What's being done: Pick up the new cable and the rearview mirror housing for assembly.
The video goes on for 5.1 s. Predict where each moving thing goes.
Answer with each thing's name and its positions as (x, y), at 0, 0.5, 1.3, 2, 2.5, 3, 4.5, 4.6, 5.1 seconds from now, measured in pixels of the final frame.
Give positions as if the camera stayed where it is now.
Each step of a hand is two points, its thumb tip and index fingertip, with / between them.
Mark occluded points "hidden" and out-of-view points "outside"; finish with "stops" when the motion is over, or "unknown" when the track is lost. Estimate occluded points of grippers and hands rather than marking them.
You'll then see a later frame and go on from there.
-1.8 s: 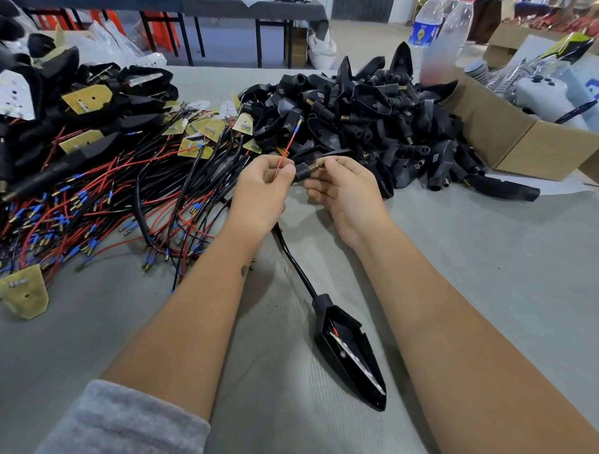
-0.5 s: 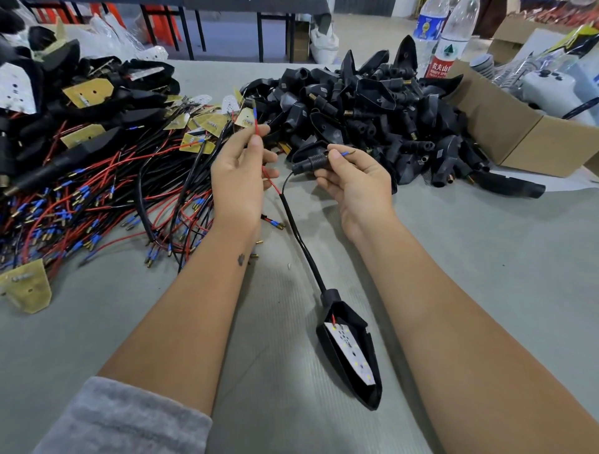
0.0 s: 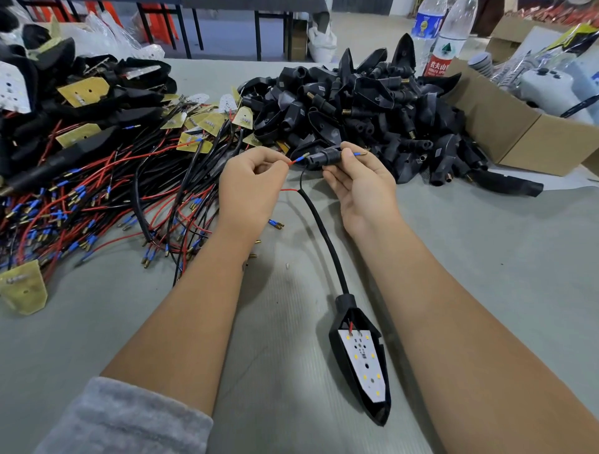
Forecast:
black housing with white LED board and cable: (361, 361) (363, 358) (366, 360) (368, 358) (366, 361) (364, 360) (366, 362) (361, 357) (350, 345)
black rubber stem with brass bolt: (324, 157) (324, 156) (320, 156) (312, 159) (311, 160) (313, 159) (314, 158) stops
left hand: (278, 168)/(293, 163) (278, 167)/(292, 165) (287, 159)/(289, 164) (286, 158)/(291, 174) (282, 159)/(291, 166) (278, 158)/(284, 168) (300, 157)/(304, 163) (308, 165)/(305, 165) (304, 166)/(307, 165)
right hand: (341, 155)/(337, 148) (342, 153)/(340, 145) (340, 152)/(335, 145) (331, 157)/(328, 150) (331, 157)/(328, 152) (332, 156)/(329, 151) (322, 154)/(326, 153) (327, 152)/(332, 151) (328, 151)/(329, 144)

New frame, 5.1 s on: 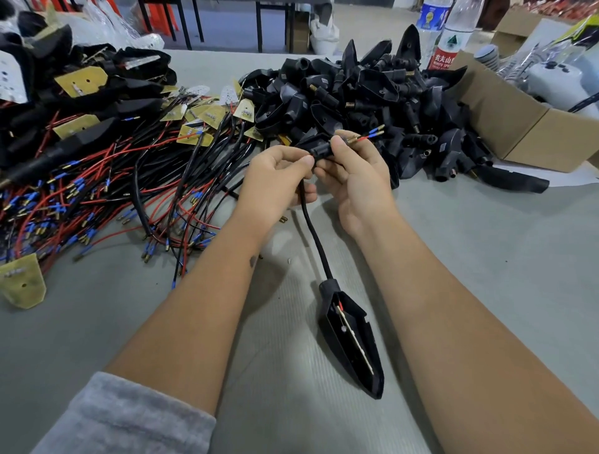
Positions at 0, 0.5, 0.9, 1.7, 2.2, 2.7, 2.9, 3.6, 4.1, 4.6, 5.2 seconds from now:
black housing with white LED board and cable: (351, 341) (265, 318) (267, 319) (268, 322) (259, 327) (246, 257) (250, 242) (262, 232) (263, 240) (303, 152) (284, 159)
black rubber stem with brass bolt: (321, 150) (339, 146) (329, 164) (321, 167) (316, 165) (301, 196) (297, 194) (299, 172) (294, 178) (368, 141) (335, 147)
left hand: (307, 160)/(310, 159) (302, 164)/(316, 164) (303, 173)/(316, 169) (283, 133)/(315, 160) (318, 153)/(329, 175) (311, 176)/(316, 203) (306, 177)/(309, 207) (244, 128)/(276, 149) (234, 127)/(260, 135) (305, 143)/(295, 135) (279, 150)/(271, 150)
right hand: (331, 144)/(332, 137) (363, 135)/(344, 129) (373, 141)/(352, 145) (343, 135)/(321, 154) (337, 130)/(320, 152) (393, 117)/(373, 135) (411, 121)/(388, 134) (282, 175)/(282, 164) (273, 208)/(271, 165) (334, 142)/(360, 130) (346, 131)/(336, 136)

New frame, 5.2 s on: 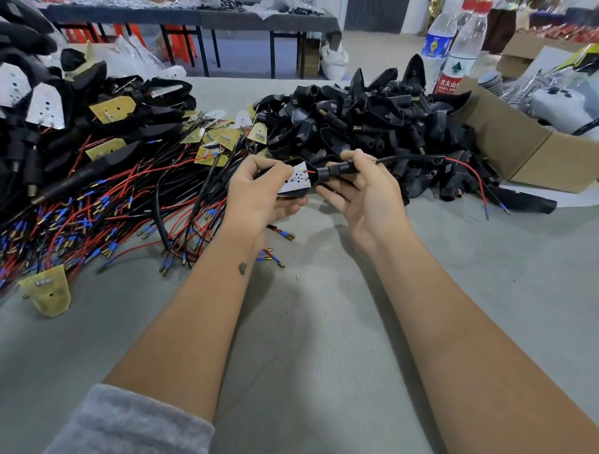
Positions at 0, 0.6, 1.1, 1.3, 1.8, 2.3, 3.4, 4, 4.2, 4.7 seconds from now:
black housing with white LED board and cable: (294, 179) (291, 183) (304, 179) (306, 177) (297, 171) (271, 167) (169, 137) (130, 129) (132, 133) (137, 143)
black rubber stem with brass bolt: (343, 168) (344, 169) (358, 167) (361, 165) (357, 164) (326, 169) (194, 178) (155, 184) (142, 186) (109, 190)
left hand: (290, 171)/(282, 171) (286, 173)/(276, 171) (294, 170)/(294, 170) (290, 167)/(284, 176) (285, 155)/(273, 163) (261, 154)/(236, 154) (175, 140)/(177, 137) (125, 120)/(83, 82) (173, 113)/(159, 93) (226, 172)/(220, 161)
right hand: (353, 153)/(343, 158) (336, 162)/(339, 159) (330, 173)/(351, 160) (333, 171)/(355, 160) (332, 168)/(350, 155) (352, 162)/(348, 163) (194, 221)/(189, 216) (113, 216)/(103, 203) (225, 201)/(215, 200) (293, 205)/(286, 214)

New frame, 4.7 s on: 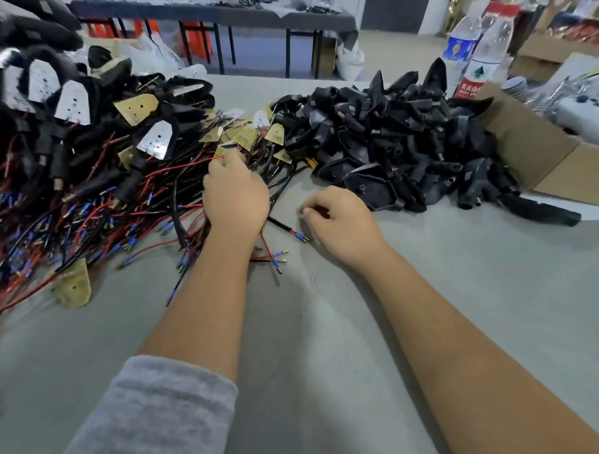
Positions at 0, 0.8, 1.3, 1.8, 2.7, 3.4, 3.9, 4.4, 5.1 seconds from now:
cable with yellow-backed LED board: hidden (406, 170) (426, 180) (452, 164) (526, 277) (502, 275) (522, 281) (516, 284) (515, 287)
black pointed housing shell: hidden hidden hidden hidden hidden (339, 198) (339, 198) (334, 214) (334, 220)
left hand: (243, 173)/(236, 161) (320, 174)/(335, 167) (325, 171)/(314, 197) (309, 188)/(323, 200) (346, 186)/(331, 215) (340, 191)/(328, 185) (327, 185)/(309, 150) (324, 171)/(329, 181) (339, 173)/(344, 188)
right hand: (308, 208)/(300, 216) (347, 169)/(340, 169) (364, 165)/(356, 169) (400, 150)/(382, 146) (379, 167)/(362, 181) (348, 181)/(340, 198) (375, 177)/(363, 179) (381, 166)/(372, 167) (355, 175)/(349, 171)

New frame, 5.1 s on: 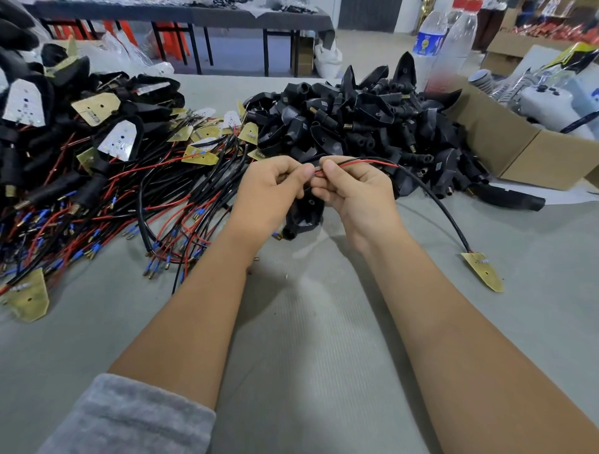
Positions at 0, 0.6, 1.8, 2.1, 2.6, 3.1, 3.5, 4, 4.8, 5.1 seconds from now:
cable with yellow-backed LED board: (483, 271) (485, 269) (480, 272) (481, 271) (465, 265) (450, 233) (429, 213) (388, 174) (345, 175) (344, 169)
black pointed housing shell: (303, 213) (292, 189) (315, 166) (318, 170) (312, 166) (313, 166) (304, 172) (306, 158) (284, 140) (280, 151)
left hand: (309, 167)/(315, 182) (303, 213)/(299, 159) (301, 182)/(290, 142) (299, 175)/(266, 137) (288, 164)/(300, 159) (258, 150)/(280, 150) (275, 156)/(294, 154) (261, 153)/(275, 146) (235, 146)/(248, 143) (234, 149)/(243, 150)
right hand: (326, 168)/(320, 165) (320, 178)/(317, 175) (327, 159)/(308, 168) (333, 161)/(331, 169) (304, 171)/(306, 175) (345, 170)/(341, 167) (312, 168)/(308, 167) (336, 159)/(324, 167) (352, 162)/(334, 180) (349, 170)/(357, 158)

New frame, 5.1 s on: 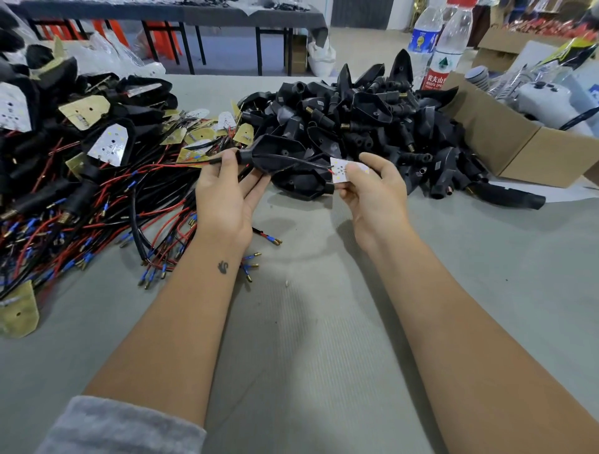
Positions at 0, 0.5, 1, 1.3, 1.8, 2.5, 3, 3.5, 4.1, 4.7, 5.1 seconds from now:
cable with yellow-backed LED board: (343, 170) (318, 180) (303, 189) (300, 222) (319, 249) (333, 272) (353, 272) (331, 314) (331, 336) (337, 353) (340, 351)
black pointed housing shell: (278, 154) (313, 173) (309, 188) (301, 223) (318, 253) (332, 275) (344, 272) (328, 303) (328, 324) (334, 339) (337, 340)
black rubber stem with brass bolt: hidden hidden hidden hidden hidden hidden hidden hidden (403, 172) (306, 156) (300, 168)
left hand: (229, 152)/(239, 153) (276, 160)/(290, 161) (268, 159)/(288, 165) (292, 164)/(310, 187) (328, 189)/(324, 214) (224, 162)/(241, 155) (235, 173)/(248, 161) (281, 179)/(300, 187) (287, 176)/(299, 179) (285, 177)/(290, 171) (287, 184)/(292, 185)
right hand: (348, 172)/(355, 159) (327, 178)/(333, 177) (307, 186)/(331, 180) (315, 166)/(305, 186) (317, 169)/(308, 177) (282, 206)/(283, 220) (280, 218)/(282, 234) (371, 160)/(362, 175) (410, 170)/(394, 165) (310, 164)/(317, 166) (301, 177)/(302, 188)

